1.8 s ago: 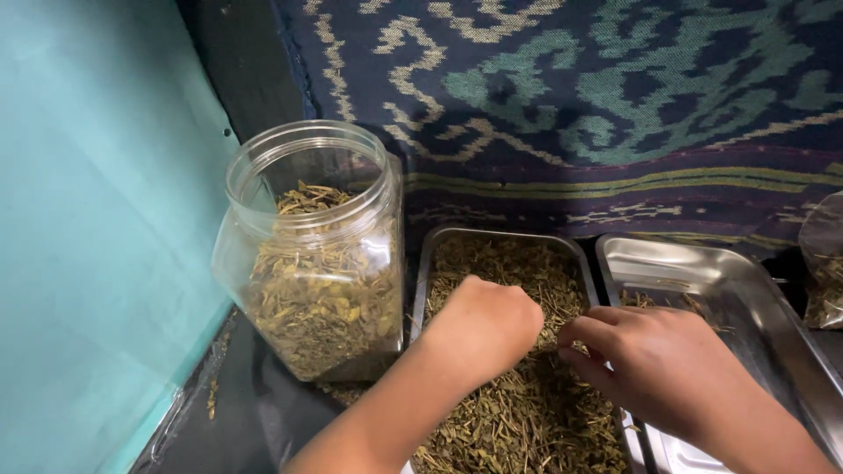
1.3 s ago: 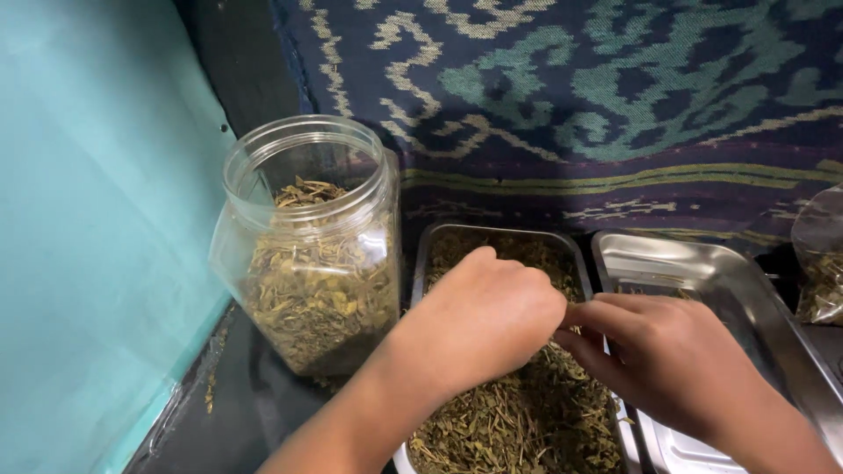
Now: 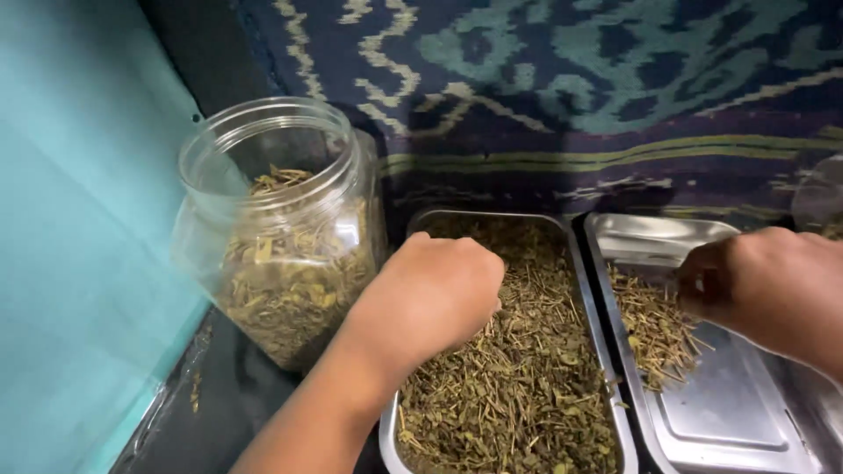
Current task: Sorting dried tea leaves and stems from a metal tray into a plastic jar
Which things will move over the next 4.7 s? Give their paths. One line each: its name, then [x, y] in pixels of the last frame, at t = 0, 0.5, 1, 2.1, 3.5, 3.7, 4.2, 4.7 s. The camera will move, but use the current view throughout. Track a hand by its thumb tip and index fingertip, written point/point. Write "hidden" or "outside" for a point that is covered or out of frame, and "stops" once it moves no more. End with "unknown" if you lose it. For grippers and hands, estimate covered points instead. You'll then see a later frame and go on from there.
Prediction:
short brown tea stem: hidden hidden hidden hidden hidden [523, 251] [361, 143] hidden
left hand: [477, 291]/[468, 309] [468, 281]/[481, 298] [466, 280]/[481, 305] [471, 256]/[441, 274] [485, 256]/[498, 282] [471, 254]/[476, 263] [326, 141]/[330, 163] [487, 276]/[456, 268]
right hand: [684, 296]/[695, 298] [583, 339]/[578, 299] [549, 352]/[551, 320] [451, 330]/[470, 325] [541, 274]/[562, 265] [503, 303]/[523, 281] [468, 340]/[468, 305] [469, 338]/[472, 320]

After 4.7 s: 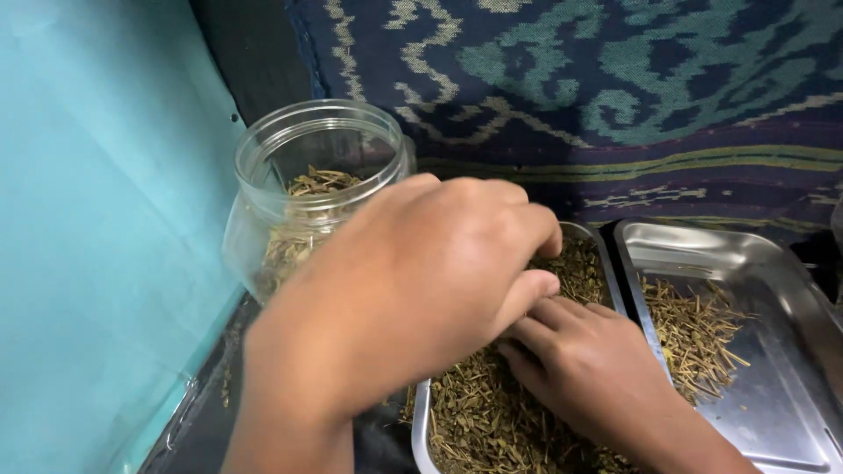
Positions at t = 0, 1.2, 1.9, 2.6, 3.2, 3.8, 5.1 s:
left hand: [544, 286]/[510, 277] [554, 281]/[534, 307] [394, 139]/[386, 133] [559, 281]/[525, 265] [554, 293]/[502, 294] [552, 305]/[509, 290] [482, 283]/[488, 306]
right hand: [504, 347]/[507, 329] [582, 298]/[596, 292] [567, 334]/[571, 306] [526, 347]/[531, 333] [540, 343]/[540, 340] [526, 340]/[538, 327] [546, 317]/[570, 317]

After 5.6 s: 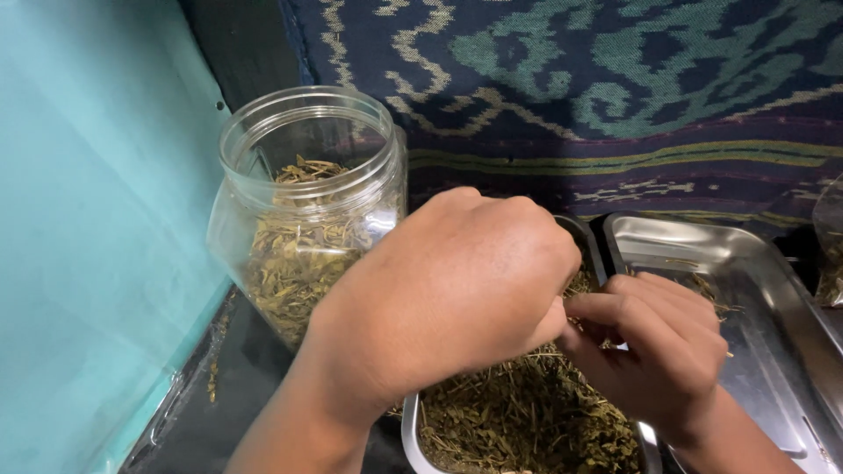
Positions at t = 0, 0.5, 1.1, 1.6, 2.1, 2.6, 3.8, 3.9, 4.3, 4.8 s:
thin dried tea stem: [493, 232] [419, 132] hidden hidden hidden hidden hidden hidden hidden hidden
left hand: [523, 297]/[494, 306] [380, 155]/[379, 175] [555, 229]/[542, 194] [565, 283]/[545, 241] [556, 288]/[512, 263] [537, 286]/[522, 292] [562, 299]/[520, 294] [556, 294]/[519, 291] [565, 302]/[521, 288] [571, 259]/[549, 262]
right hand: [555, 323]/[572, 315] [530, 318]/[550, 319] [505, 346]/[509, 323] [513, 339]/[521, 321] [523, 322]/[526, 305] [525, 330]/[533, 312] [566, 294]/[564, 281] [580, 285]/[566, 271] [574, 276]/[558, 259] [579, 258]/[594, 253]

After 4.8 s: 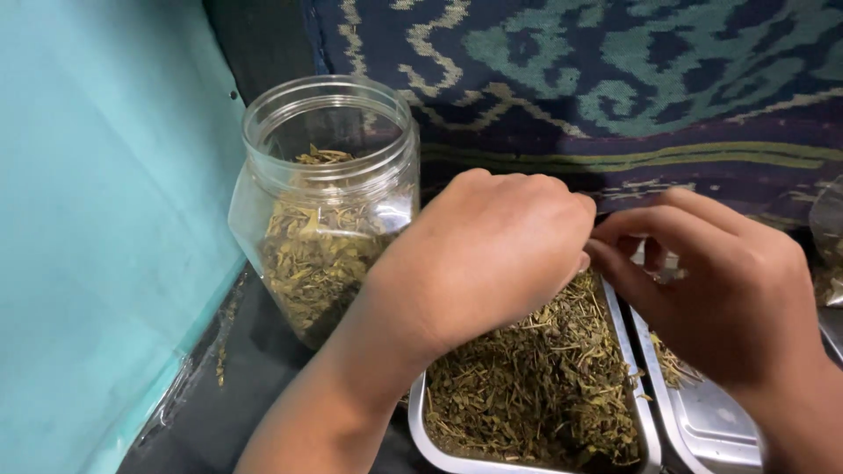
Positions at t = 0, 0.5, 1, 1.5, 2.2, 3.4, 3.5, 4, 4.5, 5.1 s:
pale dried tea stem: hidden hidden hidden hidden hidden [598, 116] [530, 67] hidden hidden hidden
left hand: [583, 247]/[561, 251] [601, 213]/[552, 240] [484, 110]/[478, 53] [665, 244]/[646, 273] [547, 258]/[546, 277] [555, 88]/[515, 164] [488, 42]/[481, 86] [465, 120]/[442, 90] [586, 255]/[551, 227] [558, 218]/[526, 240]
right hand: [590, 247]/[605, 242] [591, 251]/[613, 254] [579, 295]/[592, 295] [589, 290]/[593, 289] [575, 274]/[583, 273] [569, 260]/[564, 252] [570, 257]/[570, 249] [583, 307]/[618, 300] [572, 276]/[600, 281] [598, 253]/[604, 258]

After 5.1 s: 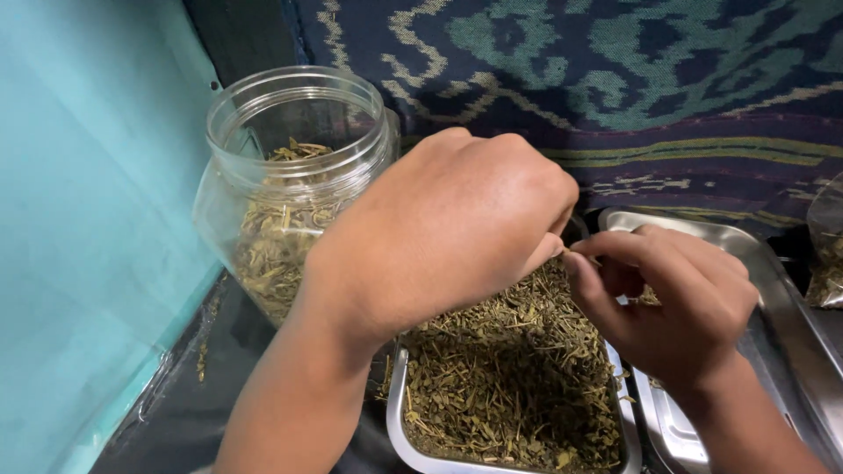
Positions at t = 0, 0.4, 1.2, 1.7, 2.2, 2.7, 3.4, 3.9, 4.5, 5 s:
yellowish dried tea stem: [566, 250] [497, 197] [364, 95] hidden hidden hidden hidden hidden hidden hidden
yellowish dried tea stem: hidden hidden hidden hidden [561, 270] [589, 287] [433, 71] [357, 82] hidden hidden
left hand: [529, 218]/[493, 241] [530, 234]/[486, 244] [301, 98]/[306, 130] [379, 130]/[369, 88] [538, 259]/[484, 256] [581, 268]/[519, 284] [392, 100]/[377, 122] [309, 108]/[319, 144] [477, 155]/[505, 132] [548, 253]/[538, 203]
right hand: [572, 254]/[580, 259] [549, 261]/[564, 263] [543, 294]/[558, 300] [538, 274]/[533, 271] [589, 283]/[585, 267] [614, 312]/[611, 279] [576, 272]/[572, 260] [558, 280]/[551, 281] [519, 333]/[510, 309] [527, 327]/[541, 332]

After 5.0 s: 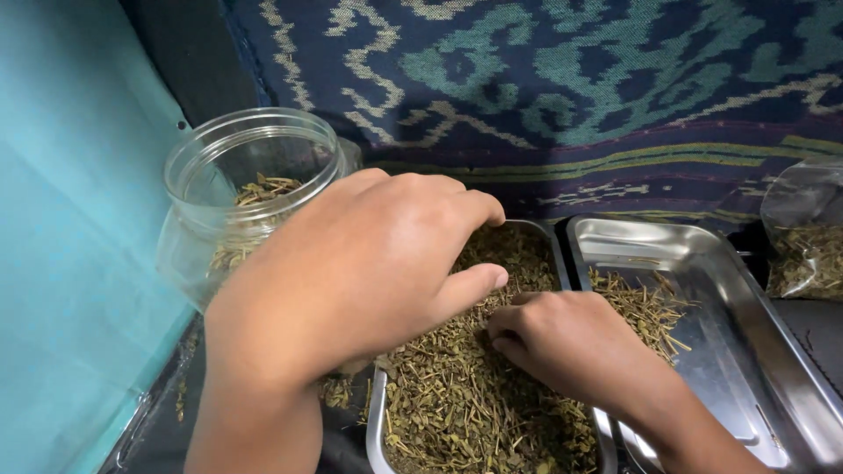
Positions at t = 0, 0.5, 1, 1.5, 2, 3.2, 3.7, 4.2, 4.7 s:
left hand: [496, 275]/[488, 227] [501, 288]/[465, 262] [515, 305]/[461, 300] [522, 282]/[467, 295] [522, 287]/[473, 285] [512, 295]/[458, 294] [513, 300]/[460, 294] [520, 305]/[479, 292] [506, 296]/[454, 300]
right hand: [500, 340]/[514, 345] [507, 292]/[512, 290] [519, 286]/[521, 287] [531, 286]/[523, 291] [522, 289]/[516, 287] [503, 298]/[508, 289] [508, 296]/[510, 293] [519, 311]/[516, 310] [504, 312]/[513, 321]

